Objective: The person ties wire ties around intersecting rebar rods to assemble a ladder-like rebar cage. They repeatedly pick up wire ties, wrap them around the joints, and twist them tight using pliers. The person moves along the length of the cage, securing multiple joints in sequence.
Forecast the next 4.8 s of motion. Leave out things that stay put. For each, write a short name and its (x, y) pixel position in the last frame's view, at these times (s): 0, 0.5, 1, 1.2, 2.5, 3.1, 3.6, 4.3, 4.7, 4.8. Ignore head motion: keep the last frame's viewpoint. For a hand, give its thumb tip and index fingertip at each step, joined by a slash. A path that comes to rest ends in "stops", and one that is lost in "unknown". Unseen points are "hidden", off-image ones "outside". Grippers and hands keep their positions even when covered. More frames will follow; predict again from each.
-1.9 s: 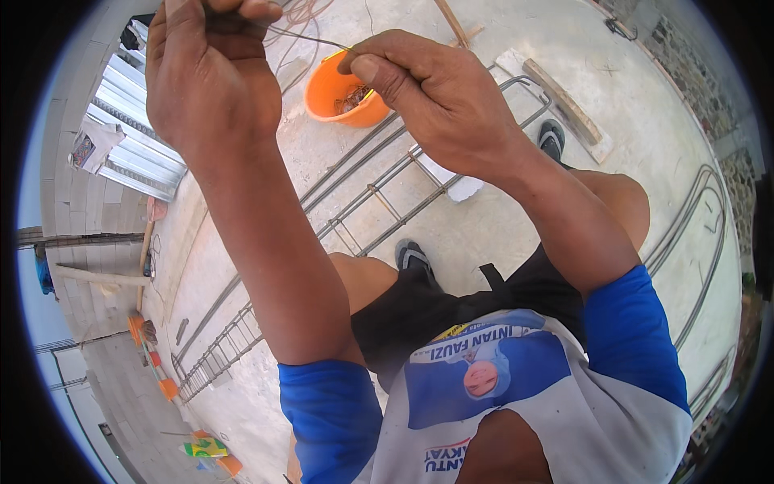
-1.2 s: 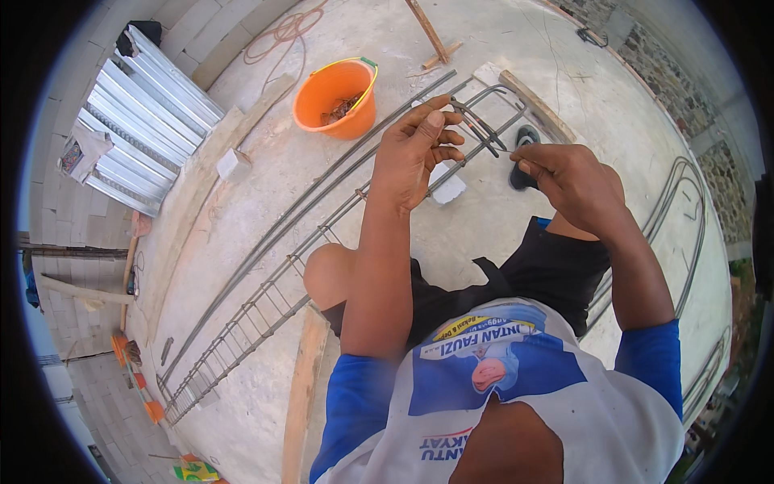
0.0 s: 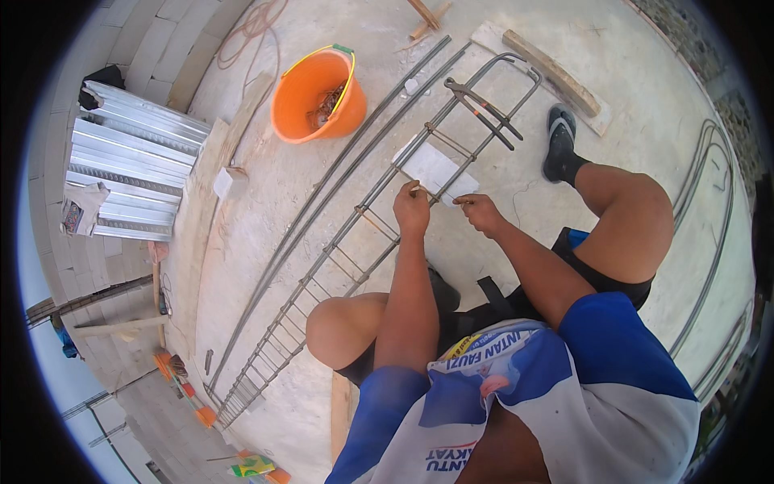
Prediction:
thin metal tie wire: (439, 197) (435, 200) (434, 200) (436, 207) (434, 202) (430, 208) (442, 204) (449, 216) (457, 222) (469, 226)
left hand: (424, 191)/(418, 185) (425, 189)/(424, 190) (431, 199)/(431, 200) (435, 213)/(434, 207) (428, 196)/(428, 195) (420, 216)/(429, 202) (435, 199)/(432, 199) (438, 200)/(434, 199) (435, 210)/(427, 211) (453, 215)/(455, 214)
right hand: (463, 207)/(454, 202) (442, 205)/(438, 205) (437, 202)/(438, 203) (439, 201)/(440, 203) (441, 205)/(446, 206) (431, 211)/(440, 204) (449, 215)/(457, 217) (457, 201)/(464, 198) (494, 137)/(505, 113) (496, 124)/(509, 114)

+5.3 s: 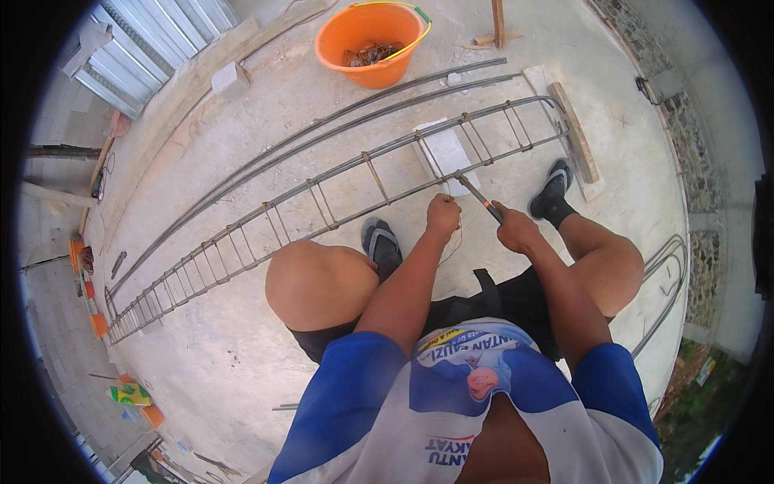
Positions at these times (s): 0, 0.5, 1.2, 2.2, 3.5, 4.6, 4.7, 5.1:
long-handled steel pliers: (481, 200) (478, 204) (465, 207) (485, 194) (480, 206) (477, 204) (478, 208) (473, 216)
left hand: (455, 205)/(454, 199) (453, 205)/(454, 201) (450, 203)/(449, 206) (491, 203)/(494, 198) (482, 214)/(484, 206) (483, 214)/(490, 202) (478, 214)/(489, 202) (471, 216)/(477, 209)
right hand: (506, 226)/(495, 201) (497, 228)/(493, 199) (483, 234)/(488, 218) (510, 223)/(516, 208) (491, 240)/(496, 230) (480, 242)/(491, 222) (483, 244)/(497, 216) (480, 234)/(475, 242)

